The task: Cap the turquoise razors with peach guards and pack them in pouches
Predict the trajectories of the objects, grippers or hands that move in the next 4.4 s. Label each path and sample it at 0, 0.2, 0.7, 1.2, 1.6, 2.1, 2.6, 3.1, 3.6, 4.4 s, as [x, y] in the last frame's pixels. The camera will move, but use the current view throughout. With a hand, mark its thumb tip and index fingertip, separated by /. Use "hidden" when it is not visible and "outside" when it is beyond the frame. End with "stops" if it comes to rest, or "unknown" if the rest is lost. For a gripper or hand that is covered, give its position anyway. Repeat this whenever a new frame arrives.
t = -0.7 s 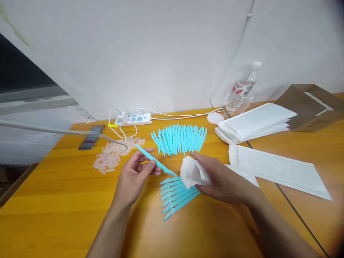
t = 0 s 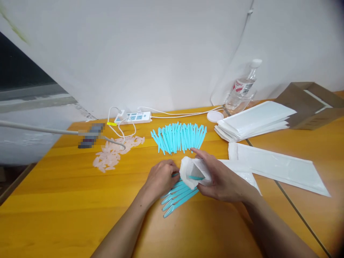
turquoise capped razor: [176, 175] [173, 166] hidden hidden hidden hidden hidden hidden hidden hidden
turquoise capped razor: [178, 183] [178, 183] [178, 183] [177, 177] [167, 164] hidden hidden hidden hidden hidden
turquoise capped razor: [176, 188] [176, 188] [176, 188] [176, 188] [176, 188] [178, 185] [180, 182] [146, 163] hidden hidden
left hand: [177, 175]/[180, 178] [169, 168]/[171, 167] [183, 170]/[182, 162] [175, 176]/[177, 175] [164, 171]/[166, 173] [187, 173]/[185, 165] [179, 181]/[181, 183] [152, 166]/[147, 157] [179, 186]/[182, 186] [181, 178]/[181, 169]

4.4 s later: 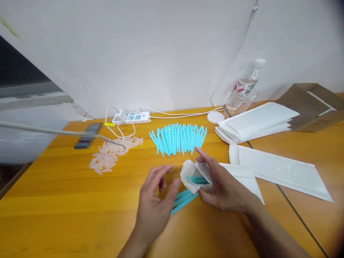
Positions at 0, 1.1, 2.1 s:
turquoise capped razor: [182, 195] [164, 173] hidden
turquoise capped razor: [181, 200] [181, 200] [173, 178]
left hand: [181, 183]/[181, 173] [172, 176]/[162, 159] [172, 182]/[168, 173]

